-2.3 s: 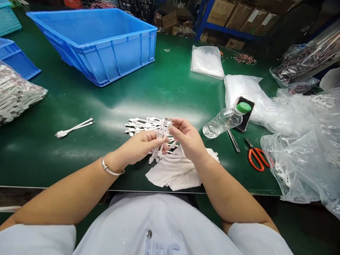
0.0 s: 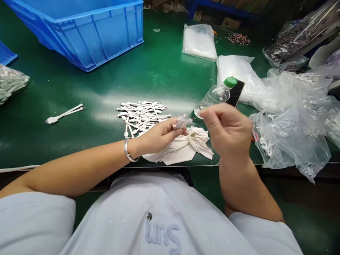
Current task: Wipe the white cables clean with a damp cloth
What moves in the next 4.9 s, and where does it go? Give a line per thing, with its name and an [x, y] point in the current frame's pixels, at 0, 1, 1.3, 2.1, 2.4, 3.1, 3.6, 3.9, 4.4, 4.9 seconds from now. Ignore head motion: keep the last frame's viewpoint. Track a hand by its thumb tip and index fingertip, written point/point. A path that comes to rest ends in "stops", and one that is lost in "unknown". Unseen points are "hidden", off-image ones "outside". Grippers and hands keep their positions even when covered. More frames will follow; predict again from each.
bunch of short white cables: [181, 123] [152, 121] [150, 122] [152, 123] [153, 120] [151, 125] [148, 122] stops
left hand: [187, 130]/[186, 134] [159, 113]/[161, 110] [156, 114]/[158, 112] [158, 117]/[155, 117] [156, 115]/[157, 107] [156, 115]/[160, 116] [150, 113]/[155, 110] [151, 113]/[156, 110] [149, 113]/[153, 110] [148, 113]/[151, 108]
right hand: [205, 112]/[200, 121] [144, 124]/[142, 133] [147, 120]/[141, 134] [146, 128]/[143, 136] [149, 124]/[145, 133] [147, 130]/[147, 142] [152, 121]/[152, 131] [151, 125]/[152, 132] [149, 131]/[153, 135] [150, 131]/[156, 135]

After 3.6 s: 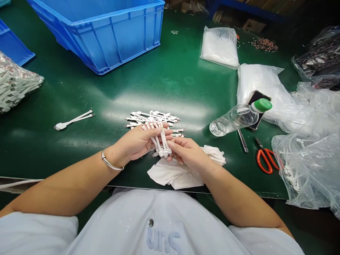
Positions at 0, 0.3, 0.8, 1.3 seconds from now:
right hand: [166, 141]/[163, 149] [164, 146]/[164, 151] [161, 152]/[163, 154] [161, 151]/[168, 154]

